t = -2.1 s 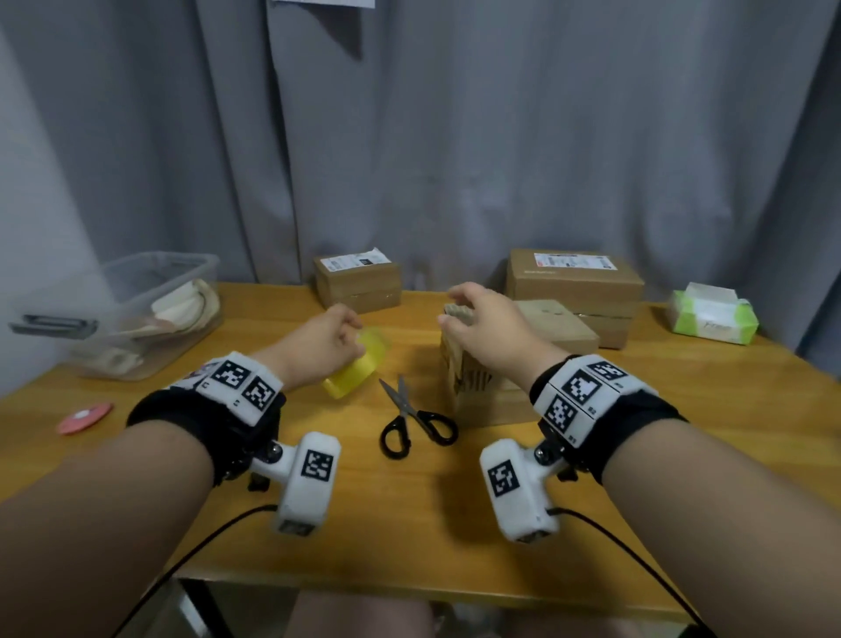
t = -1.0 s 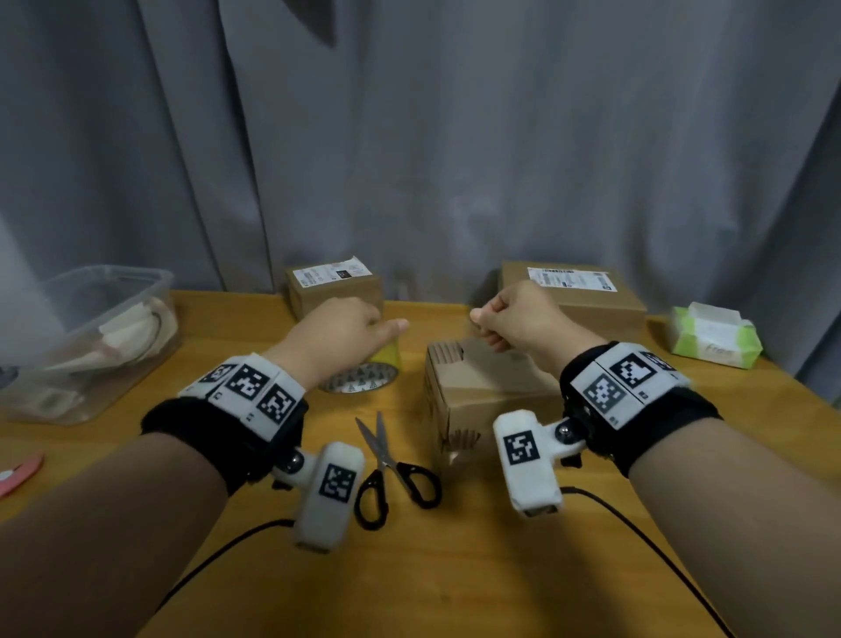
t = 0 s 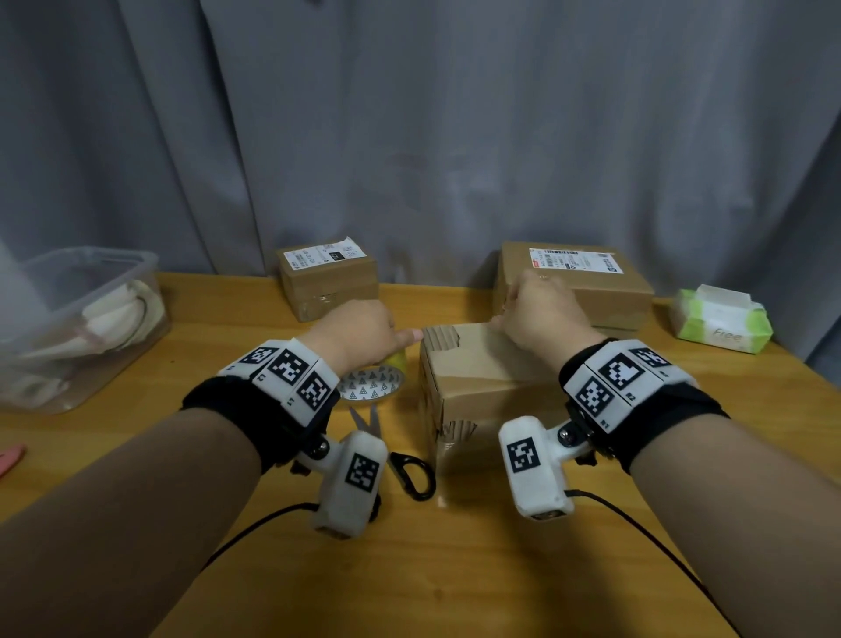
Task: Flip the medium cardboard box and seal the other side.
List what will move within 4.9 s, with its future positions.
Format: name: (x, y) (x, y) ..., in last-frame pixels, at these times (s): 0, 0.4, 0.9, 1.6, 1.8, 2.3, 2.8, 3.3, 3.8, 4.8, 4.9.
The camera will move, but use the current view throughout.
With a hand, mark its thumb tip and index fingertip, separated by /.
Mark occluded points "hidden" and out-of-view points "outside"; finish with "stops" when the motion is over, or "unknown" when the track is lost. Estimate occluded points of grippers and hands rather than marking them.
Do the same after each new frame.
yellow tape roll: (373, 376) (382, 383) (404, 384) (391, 411) (391, 414) (323, 394) (346, 397) (339, 398) (337, 399) (342, 413) (342, 411)
black-handled scissors: (388, 456) (388, 456) (388, 456) (388, 456) (388, 456) (388, 456) (388, 456) (388, 456) (411, 443) (435, 387) (434, 388)
medium cardboard box: (489, 391) (489, 391) (521, 386) (536, 378) (540, 377) (454, 345) (456, 344) (444, 357) (434, 359) stops
left hand: (421, 330)/(375, 349) (424, 331)/(380, 356) (414, 331)/(415, 359) (429, 360)/(387, 382) (415, 355)/(391, 385) (344, 334)/(325, 346) (361, 338)/(342, 347) (360, 339)/(332, 369) (357, 341)/(324, 370) (366, 359)/(365, 373) (368, 361)/(366, 370)
right hand: (493, 314)/(513, 292) (459, 322)/(465, 304) (442, 326)/(451, 312) (464, 369)/(470, 306) (452, 365)/(471, 308) (379, 319)/(387, 328) (397, 325)/(403, 287) (383, 316)/(384, 316) (422, 470)/(423, 433) (406, 390)/(432, 409) (405, 390)/(429, 411)

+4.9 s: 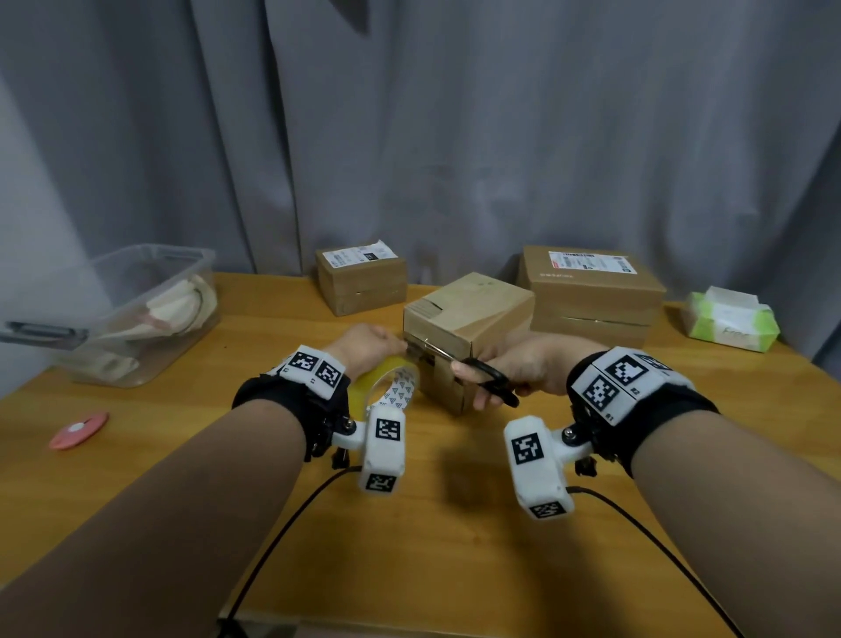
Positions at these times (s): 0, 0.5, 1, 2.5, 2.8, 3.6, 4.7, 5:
yellow tape roll: (385, 388) (387, 386) (390, 386) (391, 369) (393, 355) (392, 337) (399, 361) (413, 366)
black-handled scissors: (470, 366) (469, 365) (468, 370) (456, 433) stops
medium cardboard box: (469, 335) (469, 335) (469, 335) (475, 348) (483, 348) stops
left hand: (409, 344)/(406, 352) (407, 343)/(407, 348) (407, 343)/(410, 348) (420, 310)/(419, 318) (425, 303)/(424, 308) (435, 285)/(397, 313) (451, 322)/(403, 337) (457, 322)/(415, 342)
right hand: (447, 365)/(465, 388) (443, 363)/(457, 392) (446, 378)/(470, 395) (467, 286)/(443, 309) (415, 318)/(428, 313) (497, 288)/(516, 302) (493, 314)/(528, 328) (480, 305)/(479, 286)

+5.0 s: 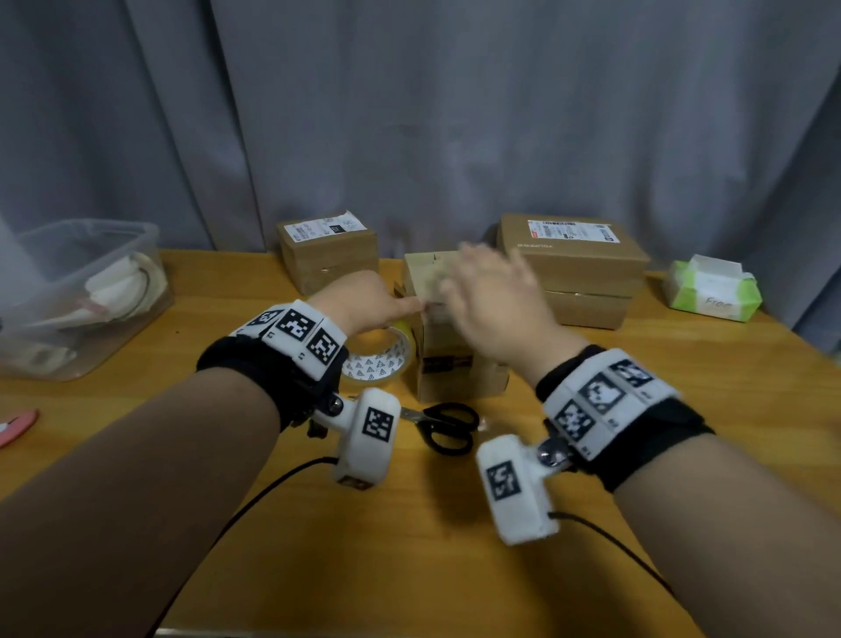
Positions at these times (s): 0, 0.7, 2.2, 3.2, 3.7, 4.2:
yellow tape roll: (376, 350) (406, 351) (374, 363) (381, 371) (371, 391) (375, 388)
black-handled scissors: (432, 422) (432, 422) (432, 422) (505, 354) (485, 379) (493, 403)
medium cardboard box: (457, 329) (467, 317) (461, 303) (444, 303) stops
left hand: (424, 300)/(376, 323) (423, 302)/(421, 327) (397, 305)/(365, 331) (405, 319)/(401, 327) (391, 333)/(397, 342) (402, 336)/(403, 340)
right hand: (446, 281)/(447, 260) (441, 288)/(437, 270) (440, 281)/(441, 263) (526, 356)/(508, 349) (467, 395)/(470, 374) (463, 410)/(480, 411)

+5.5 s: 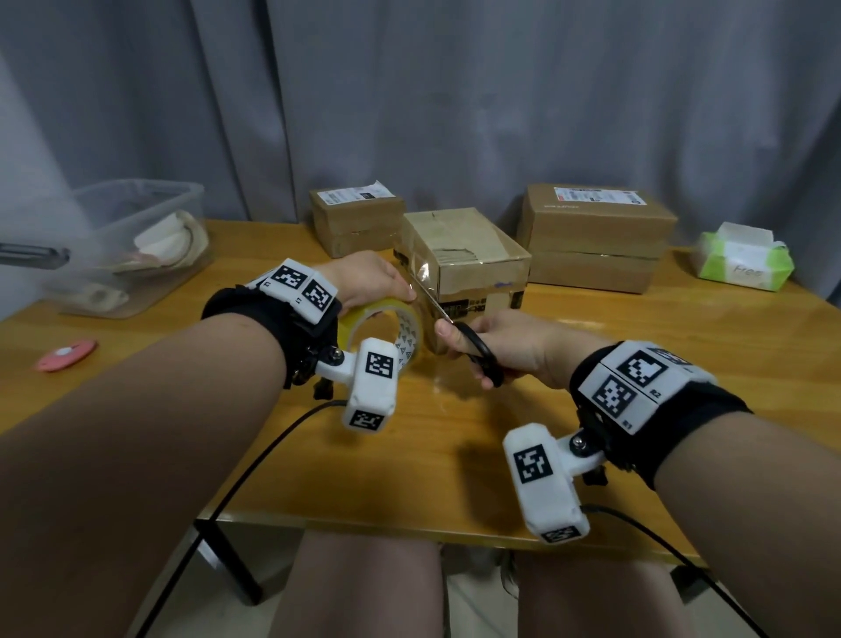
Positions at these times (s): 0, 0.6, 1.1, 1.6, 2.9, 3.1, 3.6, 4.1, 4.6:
yellow tape roll: (381, 333) (359, 338) (356, 341) (354, 342) (366, 337) (365, 332) (345, 319) (340, 349) (340, 349)
black-handled scissors: (461, 330) (466, 357) (456, 371) stops
medium cardboard box: (463, 267) (463, 267) (460, 276) (464, 275) (464, 274) (464, 274) (459, 269) (465, 267) (483, 293)
left hand: (420, 294)/(414, 303) (388, 290)/(384, 298) (377, 284)/(378, 288) (379, 286)/(379, 289) (391, 289)/(383, 291) (387, 278)/(379, 285) (357, 289)/(347, 286) (406, 247)/(375, 223) (421, 229)/(427, 255)
right hand: (430, 317)/(442, 359) (439, 378)/(472, 362) (434, 228)/(454, 230) (443, 248)/(458, 240) (411, 283)/(421, 263) (404, 278)/(400, 267) (426, 247)/(434, 264) (495, 242)/(503, 250) (525, 253)/(529, 254)

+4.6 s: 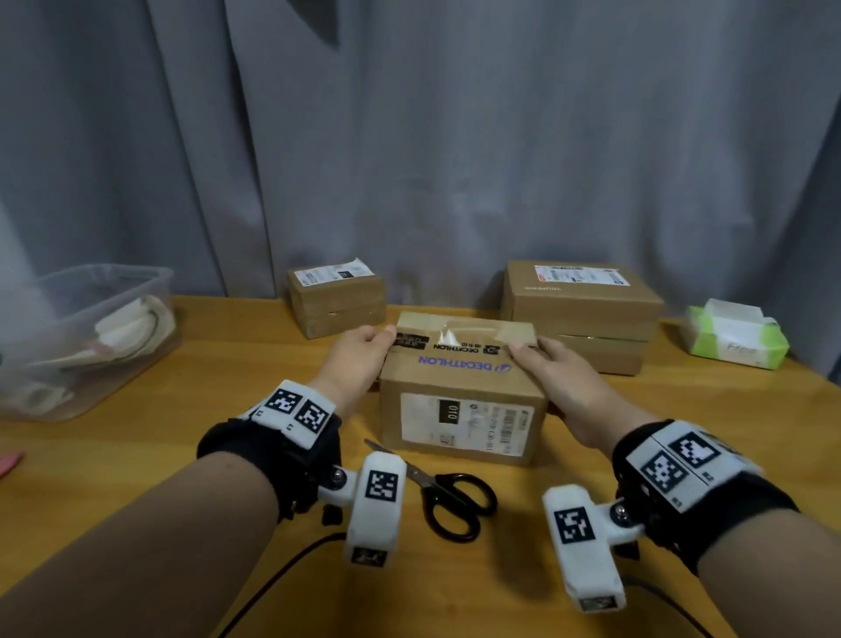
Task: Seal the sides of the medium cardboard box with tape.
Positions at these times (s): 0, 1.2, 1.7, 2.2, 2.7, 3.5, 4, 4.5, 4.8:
yellow tape roll: (302, 457) (302, 457) (302, 457) (260, 469) (336, 375) (473, 287) (470, 314) stops
medium cardboard box: (463, 387) (449, 370) (450, 380) (441, 380) (456, 374) stops
left hand: (392, 321)/(400, 347) (385, 330)/(389, 325) (394, 341)/(377, 326) (286, 492)/(254, 412) (374, 367)/(321, 320) (378, 255)/(380, 265) (357, 347)/(363, 351) (358, 353)/(347, 350) (390, 363)/(376, 380)
right hand: (505, 347)/(510, 342) (444, 369)/(438, 336) (459, 352)/(471, 328) (437, 361)/(441, 312) (367, 349)/(383, 338) (417, 228)/(463, 262) (418, 280)/(449, 287) (416, 274)/(457, 282) (432, 275)/(456, 284)

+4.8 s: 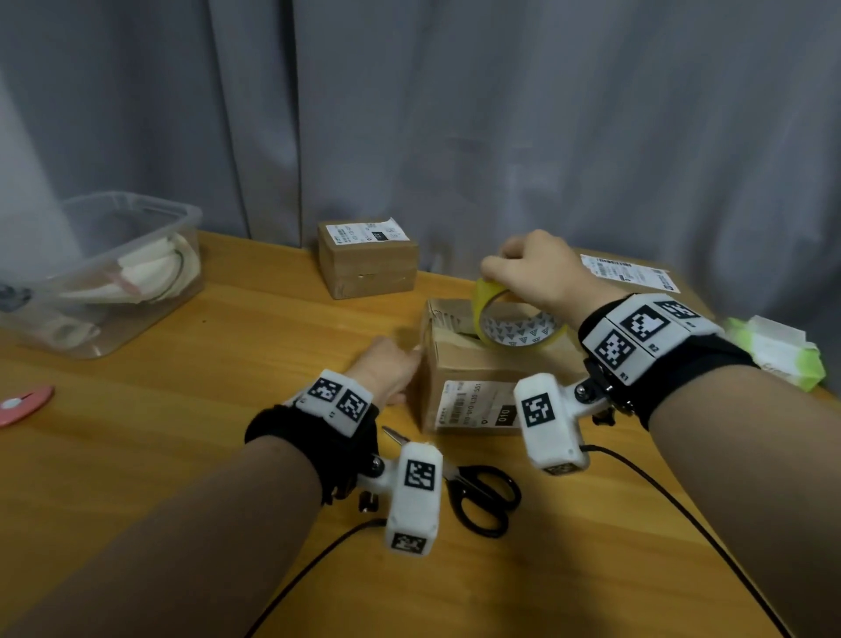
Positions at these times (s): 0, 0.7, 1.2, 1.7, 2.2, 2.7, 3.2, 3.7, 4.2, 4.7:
yellow tape roll: (516, 314) (519, 303) (576, 305) (540, 310) (548, 288) (600, 360) (588, 386) (586, 384) (581, 389) (563, 239)
medium cardboard box: (493, 371) (493, 371) (506, 373) (477, 372) (465, 371) (474, 370) (476, 370) (476, 369) (485, 376) (516, 342)
left hand: (425, 345)/(406, 357) (484, 352)/(449, 295) (478, 351)/(449, 295) (472, 391)/(435, 302) (480, 389)/(440, 306) (484, 390)/(447, 306) (518, 398)/(498, 324) (477, 378)/(434, 305) (541, 393)/(556, 305) (528, 324)/(488, 245)
right hand: (486, 264)/(511, 278) (484, 250)/(518, 272) (540, 251)/(567, 269) (537, 255)/(525, 285) (509, 249)/(551, 267) (539, 318)/(573, 323) (534, 331)/(571, 362) (535, 328)/(567, 362) (540, 326)/(552, 355) (548, 188)/(568, 218)

